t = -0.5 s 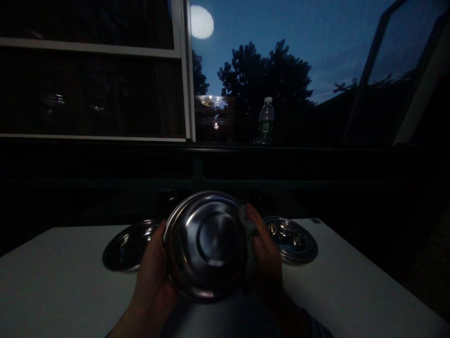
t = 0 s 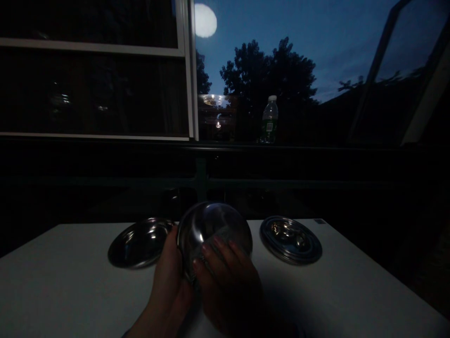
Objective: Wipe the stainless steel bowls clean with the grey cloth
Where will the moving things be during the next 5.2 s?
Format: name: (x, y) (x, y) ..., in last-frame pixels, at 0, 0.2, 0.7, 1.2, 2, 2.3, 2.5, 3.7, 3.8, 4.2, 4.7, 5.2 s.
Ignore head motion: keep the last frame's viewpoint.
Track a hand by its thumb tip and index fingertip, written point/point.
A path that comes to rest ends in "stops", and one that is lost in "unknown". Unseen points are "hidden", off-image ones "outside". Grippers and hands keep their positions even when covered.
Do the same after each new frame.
stainless steel bowl: (214, 242) (218, 245) (220, 267) (209, 249) (211, 261) (209, 254) (212, 246) (220, 272) (222, 268) (209, 252) (213, 241) (220, 266)
grey cloth: (214, 242) (217, 239) (226, 225) (207, 252) (226, 229) (220, 235) (205, 252) (225, 227) (236, 226) (248, 238) (213, 244) (213, 240)
left hand: (186, 227)/(192, 227) (193, 233)/(200, 233) (214, 237)/(223, 259) (189, 229)/(194, 232) (200, 226)/(207, 236) (189, 225)/(196, 232) (186, 223)/(193, 230) (210, 230)/(210, 269) (209, 229)/(212, 267) (183, 218)/(193, 219) (186, 226)/(193, 227) (207, 232)/(217, 247)
right hand: (207, 289)/(193, 265) (200, 287)/(191, 259) (233, 243)/(221, 223) (195, 312)/(183, 285) (224, 256)/(215, 226) (217, 266)/(214, 234) (195, 306)/(180, 283) (231, 251)/(218, 230) (243, 231)/(231, 215) (251, 226)/(243, 208) (204, 287)/(192, 266) (219, 259)/(206, 237)

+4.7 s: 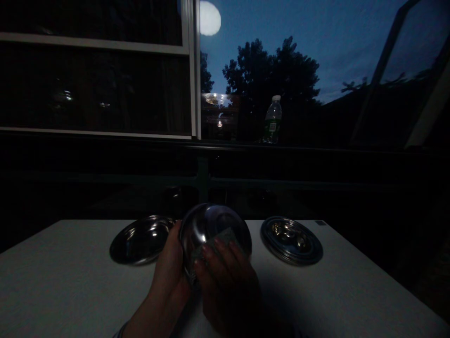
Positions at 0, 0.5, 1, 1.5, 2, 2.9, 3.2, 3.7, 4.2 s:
stainless steel bowl: (214, 240) (222, 265) (215, 245) (212, 263) (223, 275) (221, 246) (224, 272) (225, 256) (218, 249)
grey cloth: (214, 243) (215, 239) (210, 250) (232, 224) (227, 228) (220, 236) (244, 230) (287, 219) (305, 232)
left hand: (188, 224)/(195, 226) (209, 231)/(218, 246) (188, 222)/(197, 226) (202, 224)/(208, 230) (213, 231)/(217, 249) (196, 226)/(204, 231) (210, 230)/(216, 246) (190, 220)/(201, 221) (189, 217)/(200, 219)
right hand: (206, 286)/(194, 264) (221, 258)/(208, 236) (203, 285)/(192, 258) (222, 260)/(217, 228) (236, 242)/(223, 224) (202, 283)/(191, 256) (236, 241)/(223, 222) (299, 202)/(281, 204) (318, 214)/(300, 212)

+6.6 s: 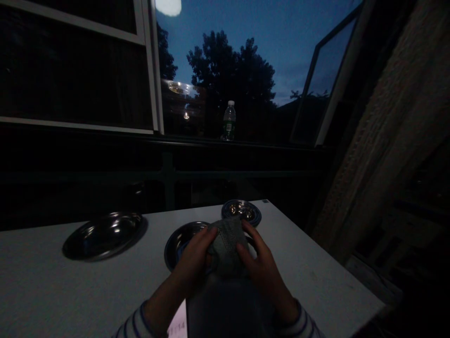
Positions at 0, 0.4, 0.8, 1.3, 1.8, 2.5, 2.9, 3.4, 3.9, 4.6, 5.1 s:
grey cloth: (228, 246) (234, 253) (236, 246) (234, 255) (231, 248) (250, 242) (248, 241) (229, 271) (234, 253) (228, 255) (220, 243)
left hand: (216, 225)/(225, 226) (227, 238)/(222, 226) (220, 234)/(223, 227) (224, 247)/(231, 234) (199, 224)/(204, 222) (245, 205)/(244, 206) (249, 265)/(246, 256) (222, 236)/(224, 241) (204, 227)/(201, 220) (199, 223)/(196, 231) (216, 232)/(218, 229)
right hand: (239, 246)/(241, 224) (247, 239)/(245, 226) (247, 235)/(247, 237) (241, 241)/(240, 243) (266, 232)/(265, 237) (237, 269)/(242, 243) (249, 249)/(240, 243) (256, 238)/(248, 243) (279, 234)/(279, 220) (269, 229)/(268, 234) (219, 277)/(211, 263)

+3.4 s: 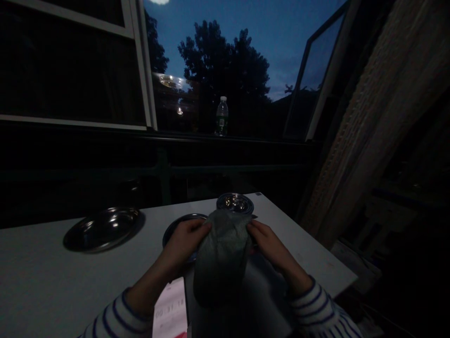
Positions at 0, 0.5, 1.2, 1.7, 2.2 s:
grey cloth: (222, 253) (227, 239) (221, 241) (214, 230) (215, 252)
left hand: (215, 223)/(217, 229) (198, 216)/(196, 211) (194, 213)/(191, 221) (210, 220)/(212, 218) (208, 238)/(214, 227)
right hand: (246, 225)/(239, 230) (267, 221)/(268, 209) (258, 217)/(258, 221) (213, 259)/(205, 247) (222, 240)/(218, 230)

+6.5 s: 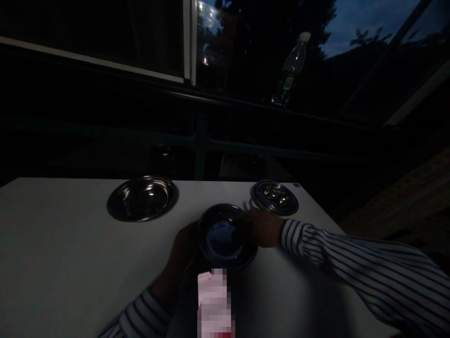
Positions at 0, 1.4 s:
grey cloth: (245, 223) (210, 241)
right hand: (250, 239)/(242, 242) (200, 237)/(197, 232)

